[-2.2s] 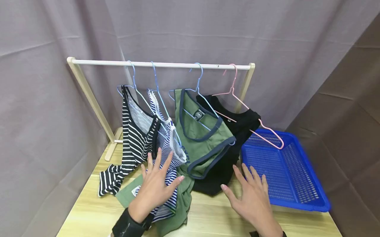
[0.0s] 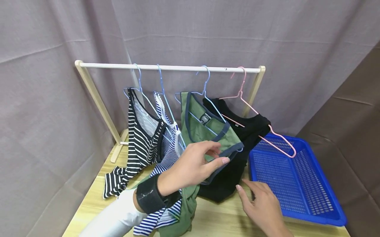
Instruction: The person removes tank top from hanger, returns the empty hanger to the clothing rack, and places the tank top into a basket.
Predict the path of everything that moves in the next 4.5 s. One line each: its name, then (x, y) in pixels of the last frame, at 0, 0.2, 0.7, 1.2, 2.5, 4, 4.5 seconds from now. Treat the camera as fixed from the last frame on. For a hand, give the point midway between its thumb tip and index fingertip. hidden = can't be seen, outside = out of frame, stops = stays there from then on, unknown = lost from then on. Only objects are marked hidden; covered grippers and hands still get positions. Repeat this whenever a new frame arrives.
pink wire hanger: (255, 113) (255, 113) (255, 113) (255, 113) (252, 109) (257, 110) (254, 130)
black tank top: (243, 151) (243, 151) (243, 151) (243, 151) (243, 147) (243, 148) (238, 165)
left hand: (231, 152) (236, 138) (245, 115) (253, 104) (261, 108) (269, 109) (265, 133)
right hand: (245, 182) (245, 182) (245, 183) (245, 182) (248, 184) (255, 182) (263, 183)

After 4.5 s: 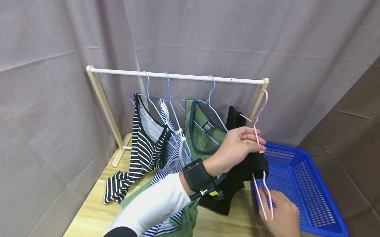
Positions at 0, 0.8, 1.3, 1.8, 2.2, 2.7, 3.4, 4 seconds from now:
pink wire hanger: (257, 138) (253, 149) (254, 149) (254, 148) (254, 148) (253, 147) (252, 145) (247, 141)
black tank top: (242, 171) (239, 181) (240, 180) (240, 180) (240, 180) (239, 180) (238, 182) (236, 184)
left hand: (268, 141) (265, 150) (264, 148) (265, 147) (265, 147) (264, 146) (263, 142) (257, 136)
right hand: (265, 191) (270, 180) (273, 159) (262, 161) (262, 163) (263, 166) (267, 183) (269, 200)

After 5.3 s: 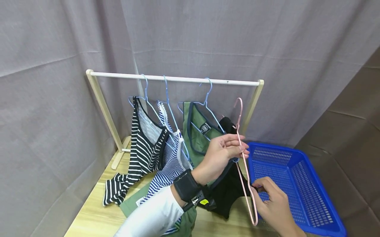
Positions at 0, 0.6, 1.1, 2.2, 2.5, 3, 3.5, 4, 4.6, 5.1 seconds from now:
pink wire hanger: (242, 149) (244, 159) (245, 161) (245, 164) (245, 166) (246, 168) stops
black tank top: (229, 188) (225, 190) (225, 191) (226, 191) (226, 192) (225, 193) (225, 193) (225, 196) stops
left hand: (251, 143) (254, 152) (255, 153) (256, 157) (256, 158) (258, 162) (257, 162) (259, 165) (257, 169) (256, 170)
right hand: (256, 186) (246, 183) (245, 184) (256, 142) (249, 135) (250, 136) (250, 134) (251, 129) (252, 124) (251, 125)

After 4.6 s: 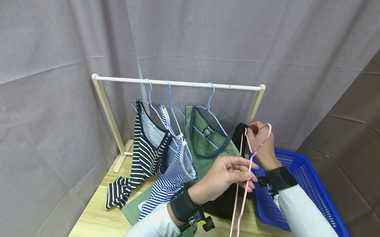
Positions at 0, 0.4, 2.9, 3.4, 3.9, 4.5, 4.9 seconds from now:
pink wire hanger: (249, 173) (248, 174) (251, 173) (254, 173) (257, 160) (251, 137) (252, 121)
black tank top: (229, 199) (227, 200) hidden (221, 210) (220, 207) (220, 204) (221, 203)
left hand: (260, 171) (259, 173) (261, 172) (265, 173) (267, 159) (261, 131) (261, 118)

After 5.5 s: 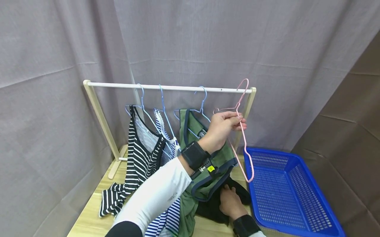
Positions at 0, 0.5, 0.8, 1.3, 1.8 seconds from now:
pink wire hanger: (240, 122) (240, 120) (236, 123) (235, 128) (235, 128)
left hand: (249, 117) (248, 115) (244, 117) (244, 121) (239, 118)

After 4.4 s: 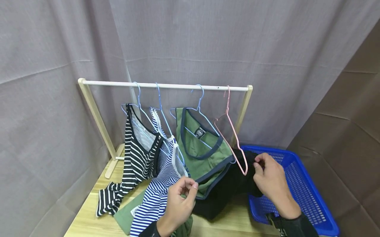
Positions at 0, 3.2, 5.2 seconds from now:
black tank top: (232, 186) (300, 147) (268, 186)
left hand: (204, 186) (192, 185) (190, 183)
right hand: (261, 162) (357, 85) (273, 187)

